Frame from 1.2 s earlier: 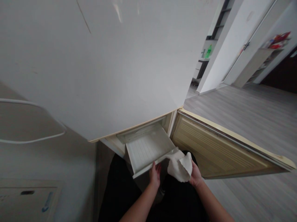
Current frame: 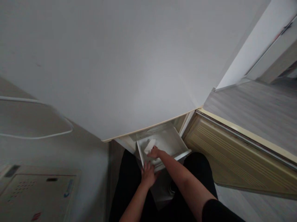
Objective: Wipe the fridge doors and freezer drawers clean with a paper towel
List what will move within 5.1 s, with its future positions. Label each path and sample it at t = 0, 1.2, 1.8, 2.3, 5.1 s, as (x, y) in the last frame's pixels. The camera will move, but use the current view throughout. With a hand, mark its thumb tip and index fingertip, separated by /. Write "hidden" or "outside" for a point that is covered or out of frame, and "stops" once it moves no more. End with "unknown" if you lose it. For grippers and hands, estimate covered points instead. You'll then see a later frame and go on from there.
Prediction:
white paper towel: hidden (148, 147) (162, 143) (148, 151) (175, 147)

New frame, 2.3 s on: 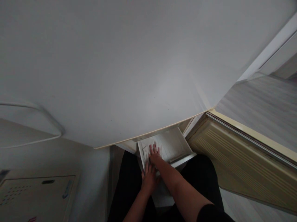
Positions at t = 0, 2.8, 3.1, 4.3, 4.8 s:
white paper towel: (150, 152) (179, 149) (182, 148) (178, 151) (160, 155)
left hand: (158, 177)/(156, 166) (158, 176)/(152, 166) (158, 175)/(153, 167) (157, 178)/(153, 169) (137, 168)/(132, 161)
right hand: (150, 161)/(148, 154) (183, 144)/(182, 141) (183, 147)/(181, 146) (175, 149)/(175, 148) unknown

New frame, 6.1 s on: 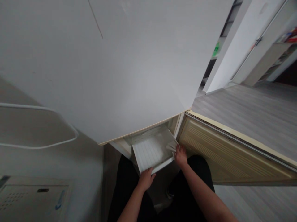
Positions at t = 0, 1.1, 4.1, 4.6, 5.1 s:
white paper towel: (173, 148) (170, 146) hidden hidden (175, 166)
left hand: (154, 174)/(154, 170) (158, 171)/(156, 165) (144, 170)/(147, 172) (155, 171)/(158, 173) (159, 165)/(161, 164)

